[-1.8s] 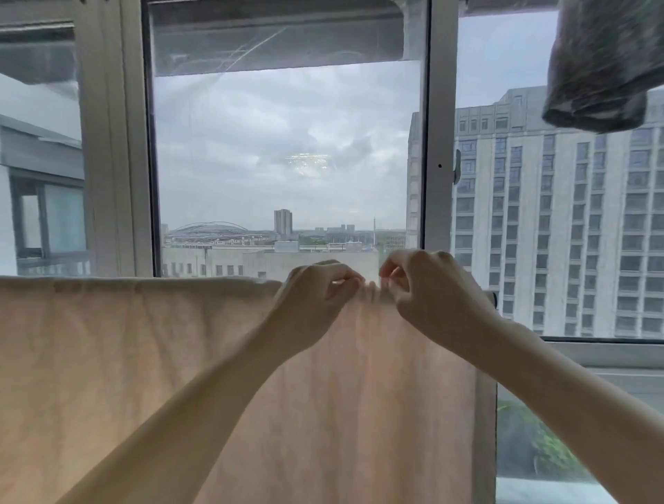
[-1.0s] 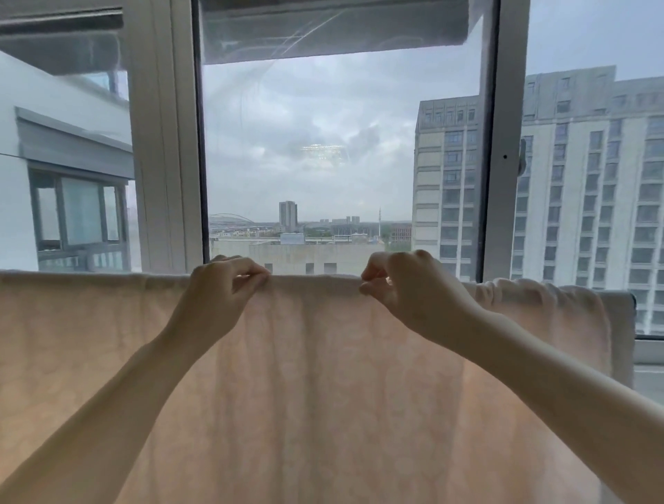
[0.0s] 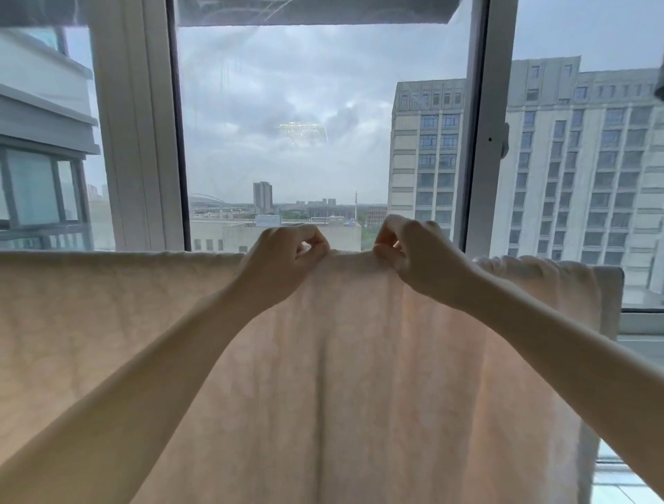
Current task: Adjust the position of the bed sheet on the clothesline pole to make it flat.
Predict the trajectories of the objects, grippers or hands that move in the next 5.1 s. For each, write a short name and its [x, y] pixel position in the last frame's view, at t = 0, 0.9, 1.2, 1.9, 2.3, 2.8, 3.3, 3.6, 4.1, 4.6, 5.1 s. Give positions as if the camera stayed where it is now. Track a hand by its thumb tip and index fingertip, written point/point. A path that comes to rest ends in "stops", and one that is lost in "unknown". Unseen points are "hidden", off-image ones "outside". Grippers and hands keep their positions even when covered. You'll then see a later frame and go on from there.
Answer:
pale pink bed sheet: [327, 376] [279, 382] [226, 387] [135, 385] [159, 371] [139, 365] [84, 361] [22, 358] outside [51, 337] [17, 343]
left hand: [326, 245]/[325, 255] [258, 241]/[253, 256] [196, 248]/[202, 250] [111, 251]/[112, 255] [129, 214]/[134, 218] [106, 253]/[112, 255] [40, 258]/[51, 252] outside/[5, 252] [7, 229]/[12, 238] [67, 232]/[59, 241] [38, 241]/[8, 255]
right hand: [374, 247]/[376, 249] [313, 240]/[319, 246] [237, 255]/[246, 252] [164, 251]/[169, 253] [191, 208]/[192, 211] [193, 243]/[192, 245] [82, 268]/[90, 248] [25, 261]/[40, 238] [52, 223]/[51, 235] [136, 197]/[138, 204] [53, 240]/[63, 248]

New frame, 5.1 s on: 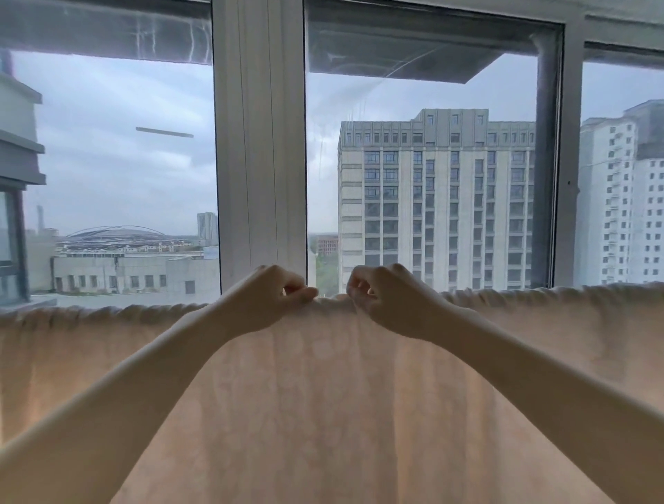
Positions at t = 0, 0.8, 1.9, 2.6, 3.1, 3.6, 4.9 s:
pale pink bed sheet: [337, 403] [239, 417] [163, 437] [4, 441] [78, 430] [130, 429] [100, 434]
left hand: [316, 289]/[287, 306] [153, 310]/[155, 313] [70, 307]/[80, 304] [3, 312]/[4, 316] [80, 284]/[79, 287] [111, 295]/[109, 303] [42, 309]/[47, 315]
right hand: [349, 287]/[352, 295] [252, 295]/[254, 302] [157, 307]/[156, 302] [40, 309]/[66, 311] [155, 278]/[171, 287] [203, 289]/[208, 303] [187, 286]/[197, 295]

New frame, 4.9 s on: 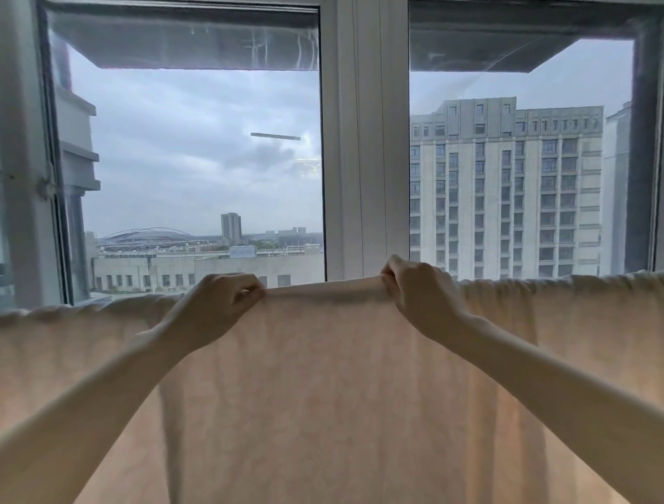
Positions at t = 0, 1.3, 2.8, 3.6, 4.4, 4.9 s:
pale pink bed sheet: [332, 395] [186, 415] [86, 429] [59, 412] outside outside
left hand: [262, 291]/[264, 296] [98, 309]/[103, 313] outside outside outside outside
right hand: [384, 270]/[389, 278] [220, 287]/[212, 293] [54, 305]/[56, 308] [38, 278]/[36, 282] outside outside

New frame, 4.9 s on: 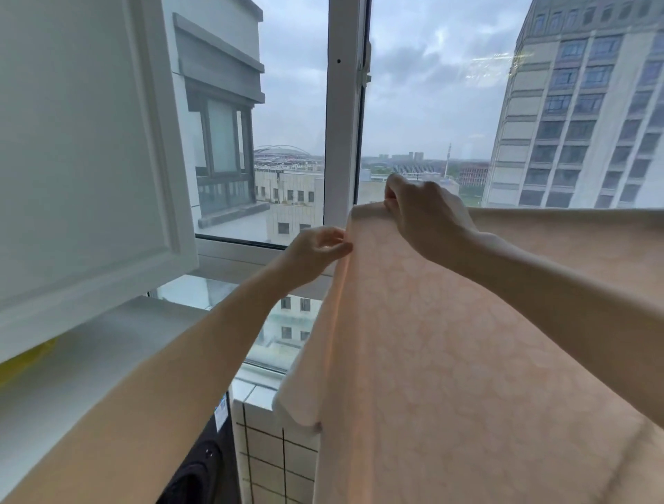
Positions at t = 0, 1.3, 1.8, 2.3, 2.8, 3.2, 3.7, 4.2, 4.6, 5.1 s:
pale pink bed sheet: [472, 374] [478, 396] [476, 374] [472, 362] [516, 358] [573, 346] [643, 352] [659, 365] outside outside
left hand: [352, 245]/[352, 245] [354, 248]/[345, 245] [346, 211]/[343, 235] [336, 231]/[342, 232] [417, 210]/[419, 199] [496, 214]/[499, 199] [586, 212]/[578, 204] [602, 211]/[582, 212] [603, 213]/[589, 213] [625, 214]/[603, 208]
right hand: [395, 195]/[396, 201] [377, 212]/[383, 204] [374, 194]/[379, 196] [378, 207]/[388, 198] [447, 208]/[452, 207] [535, 214]/[545, 213] [657, 206]/[661, 212] [663, 196]/outside outside outside

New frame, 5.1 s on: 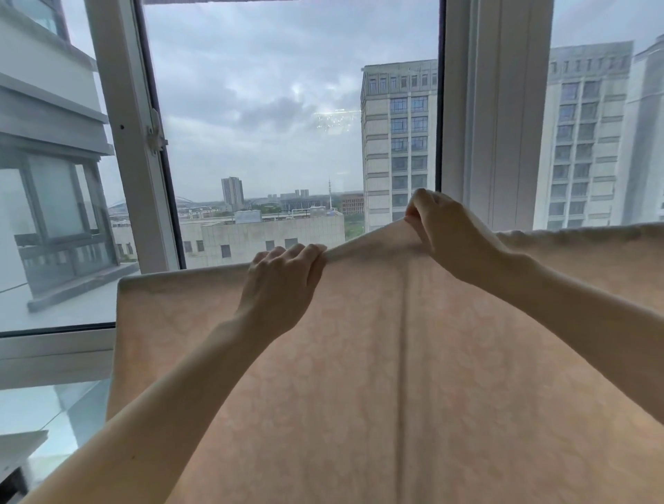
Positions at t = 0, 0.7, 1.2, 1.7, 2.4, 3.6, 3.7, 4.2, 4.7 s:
pale pink bed sheet: [394, 374] [425, 420] [441, 468] [462, 458] [448, 414] [433, 354] [437, 354] [490, 345] [554, 325]
left hand: [323, 255]/[322, 249] [392, 249]/[392, 234] [393, 255]/[381, 241] [396, 245]/[381, 241] [392, 238]/[384, 251] [386, 239]/[377, 232] [384, 241]/[383, 219] [460, 265]/[466, 236] [523, 239]/[521, 231]
right hand: [411, 216]/[415, 224] [445, 314]/[461, 309] [396, 365]/[415, 385] [449, 304]/[450, 318] [458, 265]/[454, 247] [480, 213]/[478, 216] [475, 222]/[473, 228] [516, 224]/[524, 242] [586, 228]/[597, 242]

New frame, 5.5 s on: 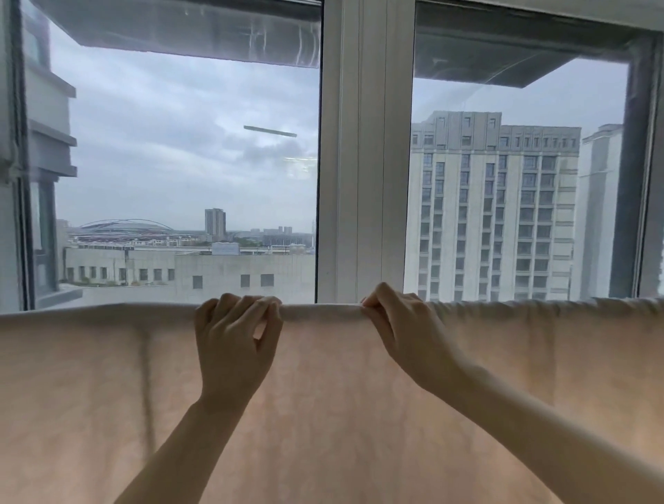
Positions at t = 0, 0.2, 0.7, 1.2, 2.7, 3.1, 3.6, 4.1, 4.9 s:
pale pink bed sheet: [337, 407] [322, 409] [321, 425] [355, 424] [439, 419] [445, 419] [440, 412] [445, 410] [510, 418]
left hand: [269, 300]/[275, 307] [266, 304]/[271, 305] [275, 329]/[282, 299] [325, 333]/[331, 300] [428, 340]/[418, 293] [428, 338]/[412, 296] [411, 323]/[399, 302] [444, 328]/[438, 284] [514, 337]/[483, 295]
right hand: [363, 309]/[370, 314] [361, 295]/[371, 302] [370, 293]/[371, 296] [403, 306]/[396, 300] [473, 299]/[469, 297] [478, 312]/[472, 301] [482, 259]/[478, 262] [515, 283]/[513, 285] [508, 284]/[504, 286]

